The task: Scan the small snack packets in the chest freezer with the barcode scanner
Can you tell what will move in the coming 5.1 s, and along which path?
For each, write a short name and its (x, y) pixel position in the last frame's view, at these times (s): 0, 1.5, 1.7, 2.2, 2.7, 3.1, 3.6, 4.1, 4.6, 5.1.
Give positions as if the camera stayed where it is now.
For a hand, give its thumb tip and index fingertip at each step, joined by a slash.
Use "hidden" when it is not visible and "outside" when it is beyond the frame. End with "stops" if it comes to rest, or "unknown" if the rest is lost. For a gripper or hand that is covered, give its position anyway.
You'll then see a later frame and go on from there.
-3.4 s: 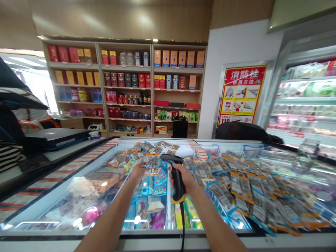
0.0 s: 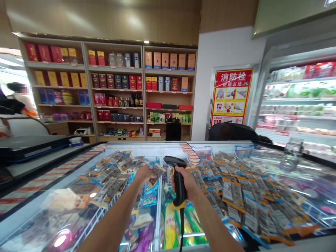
black and yellow barcode scanner: (178, 180) (210, 171) (208, 171) (174, 187) (176, 192) (177, 194) (201, 180) (230, 182) (190, 183) (163, 192)
small clear snack packet: hidden hidden hidden (109, 193) (150, 168) (148, 166) (172, 167) (200, 168) hidden hidden
right hand: (176, 168)/(173, 174) (210, 161)/(207, 165) (207, 161)/(203, 166) (171, 174)/(168, 180) (172, 178)/(170, 184) (172, 179)/(171, 186) (198, 167)/(196, 173) (227, 169)/(223, 174) (187, 170)/(185, 176) (160, 177)/(157, 185)

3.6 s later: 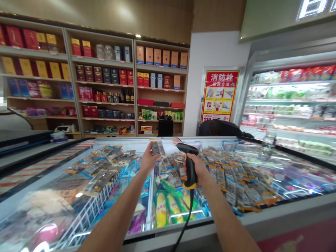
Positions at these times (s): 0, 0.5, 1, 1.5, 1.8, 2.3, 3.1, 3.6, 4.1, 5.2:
black and yellow barcode scanner: (190, 165) (214, 166) (179, 168) (155, 178) (156, 177) (157, 178) (193, 164) (186, 165) (151, 175) (154, 176)
small clear snack packet: (163, 157) (190, 156) hidden hidden hidden hidden hidden hidden hidden hidden
small clear snack packet: hidden hidden hidden (109, 171) (122, 161) (128, 160) (165, 154) (170, 162) hidden hidden
small clear snack packet: hidden hidden hidden hidden hidden hidden hidden hidden (118, 172) (124, 164)
right hand: (188, 154)/(185, 159) (212, 155)/(209, 160) (177, 157)/(175, 162) (151, 165)/(149, 172) (153, 165)/(149, 171) (154, 166)/(149, 173) (192, 153)/(189, 157) (185, 154)/(181, 160) (149, 162)/(146, 168) (151, 164)/(148, 170)

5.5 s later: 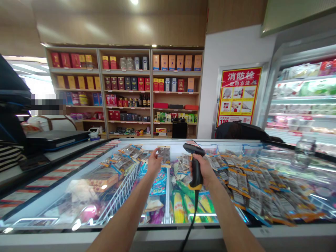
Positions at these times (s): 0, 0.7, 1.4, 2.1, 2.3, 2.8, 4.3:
black and yellow barcode scanner: (195, 165) (201, 166) (175, 172) (175, 179) (177, 177) (209, 164) (171, 175)
small clear snack packet: (164, 155) (189, 160) hidden hidden hidden hidden hidden
small clear snack packet: hidden hidden (146, 161) (146, 156) (147, 156) (180, 147) hidden
left hand: (162, 158)/(160, 148) (183, 156)/(179, 150) (150, 165)/(149, 162) (144, 160)/(140, 153) (144, 159)/(140, 152) (180, 153)/(179, 146) (146, 163)/(145, 160)
right hand: (193, 154)/(191, 159) (200, 156)/(196, 159) (172, 161)/(169, 167) (171, 167)/(169, 174) (173, 165)/(171, 171) (207, 154)/(205, 159) (169, 163)/(166, 169)

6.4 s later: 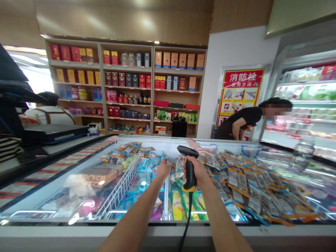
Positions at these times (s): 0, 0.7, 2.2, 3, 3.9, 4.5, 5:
black and yellow barcode scanner: (190, 168) (183, 170) (193, 167) (190, 168) (185, 172) stops
small orange-edged snack packet: hidden (138, 154) (168, 160) (171, 161) stops
small blue-edged snack packet: (149, 149) (149, 149) (149, 149) (152, 149) (160, 155) stops
right hand: (187, 156)/(186, 161) (180, 159)/(177, 164) (191, 156)/(188, 160) (188, 157)/(185, 162) (182, 160)/(180, 167) (181, 160)/(179, 166) (180, 160)/(178, 165)

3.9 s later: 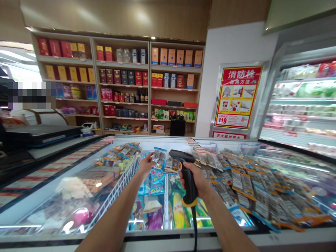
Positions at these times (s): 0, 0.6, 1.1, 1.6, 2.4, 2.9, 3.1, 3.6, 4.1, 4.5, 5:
black and yellow barcode scanner: (187, 176) (185, 176) (184, 176) (183, 176) (198, 168) (193, 168) (181, 166) (177, 170) (176, 174) stops
small blue-edged snack packet: (159, 157) (158, 156) (157, 157) (156, 156) (172, 156) (168, 164) (168, 164) (168, 164) hidden hidden hidden
left hand: (155, 164)/(156, 153) (155, 159)/(153, 151) (155, 159)/(153, 151) (155, 158)/(156, 155) (170, 156)/(167, 155) (160, 155)/(154, 152) (135, 156)/(132, 152) unknown
right hand: (184, 163)/(181, 170) (182, 163)/(180, 170) (182, 163)/(178, 168) (179, 164)/(176, 168) (197, 156)/(193, 159) (189, 156)/(186, 159) (178, 155)/(174, 159) (174, 157)/(171, 161) (173, 160)/(170, 167) (173, 160)/(169, 166) (171, 161)/(167, 167)

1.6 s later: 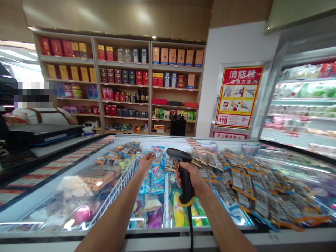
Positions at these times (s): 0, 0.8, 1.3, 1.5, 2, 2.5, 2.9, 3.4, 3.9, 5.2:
black and yellow barcode scanner: (183, 175) (199, 168) (193, 167) (181, 165) (178, 169) (176, 173) (176, 172) (175, 173) (175, 174) (169, 171)
small blue-edged snack packet: (157, 155) (173, 155) (169, 163) (169, 163) (169, 163) hidden hidden hidden hidden hidden
left hand: (156, 157)/(156, 155) (171, 155)/(168, 154) (160, 154)/(155, 152) (136, 155)/(133, 151) unknown
right hand: (180, 163)/(177, 167) (197, 156)/(193, 158) (190, 155)/(186, 159) (178, 154)/(175, 158) (175, 156)/(171, 160) (173, 159)/(171, 166) (173, 159)/(170, 165) (171, 160)/(168, 166) (172, 160)/(170, 167) (166, 157)/(163, 164)

